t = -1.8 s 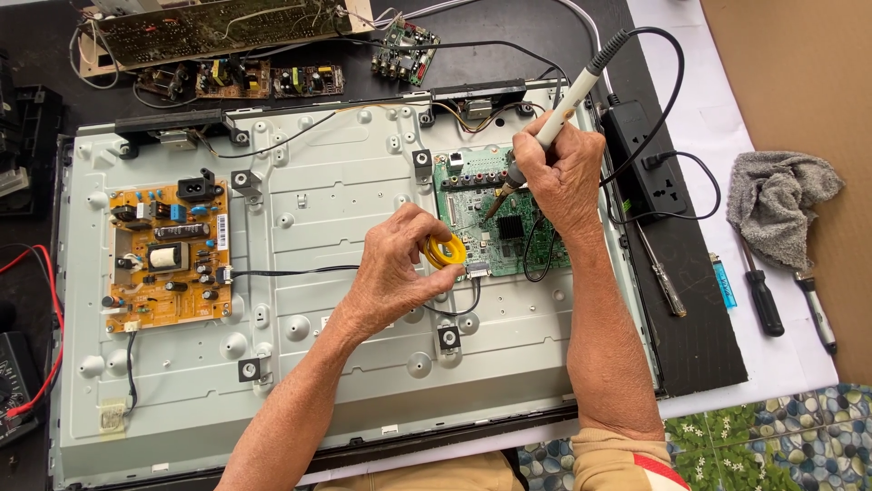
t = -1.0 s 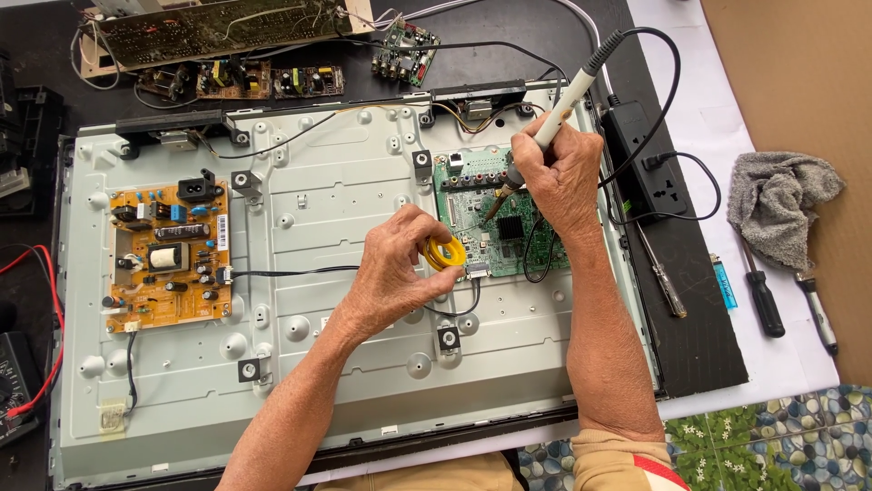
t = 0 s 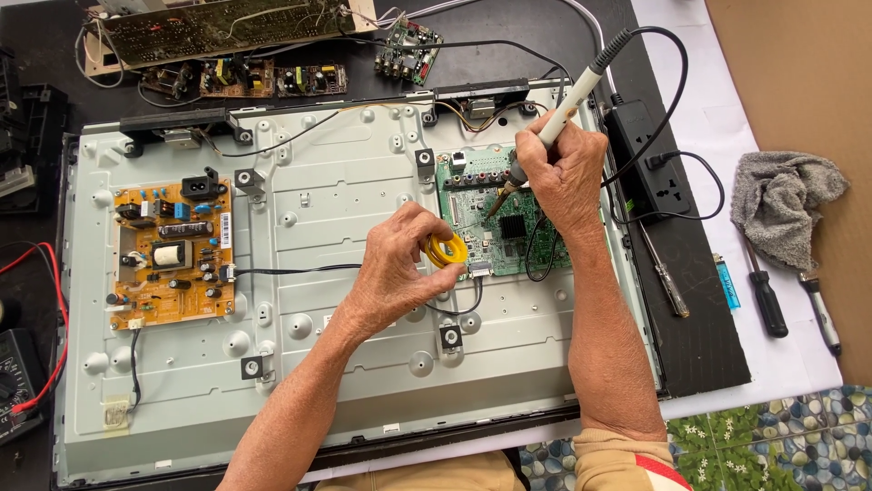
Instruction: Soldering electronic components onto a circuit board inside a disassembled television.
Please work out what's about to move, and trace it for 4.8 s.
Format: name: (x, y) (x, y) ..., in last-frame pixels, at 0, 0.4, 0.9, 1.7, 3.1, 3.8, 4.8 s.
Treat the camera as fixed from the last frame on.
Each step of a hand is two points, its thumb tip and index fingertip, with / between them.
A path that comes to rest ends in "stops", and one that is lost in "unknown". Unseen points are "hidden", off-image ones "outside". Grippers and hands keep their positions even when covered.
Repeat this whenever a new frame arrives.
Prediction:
left hand: (462, 263)/(451, 239) (461, 262)/(450, 239) (450, 253)/(436, 230) (453, 259)/(442, 235) (456, 260)/(445, 237) (459, 261)/(439, 213) (458, 260)/(433, 211)

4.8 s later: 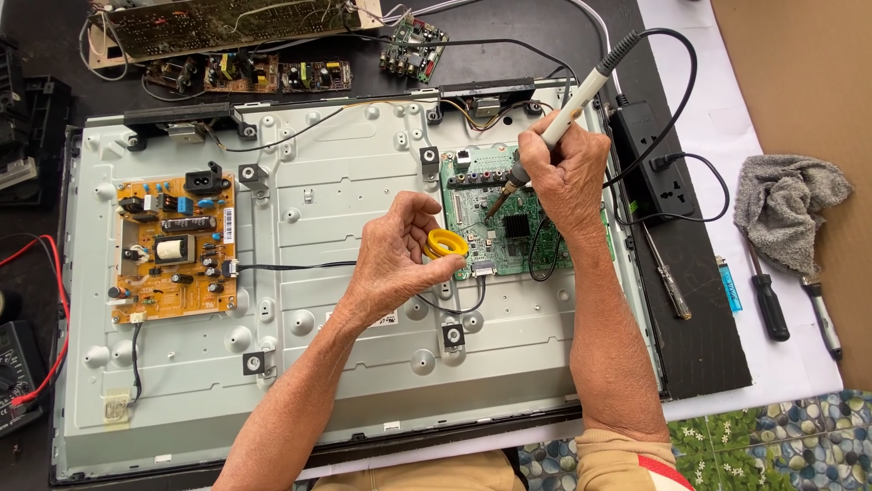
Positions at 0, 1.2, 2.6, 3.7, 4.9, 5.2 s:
white soldering iron: (560, 125) (558, 124) (539, 131) stops
yellow solder spool: (446, 244) (441, 242) (422, 243) stops
left hand: (463, 260)/(438, 212) (458, 257)/(433, 210) (435, 253)/(412, 214) stops
right hand: (520, 132)/(526, 147) (519, 132)/(524, 149) (501, 144)/(506, 158) stops

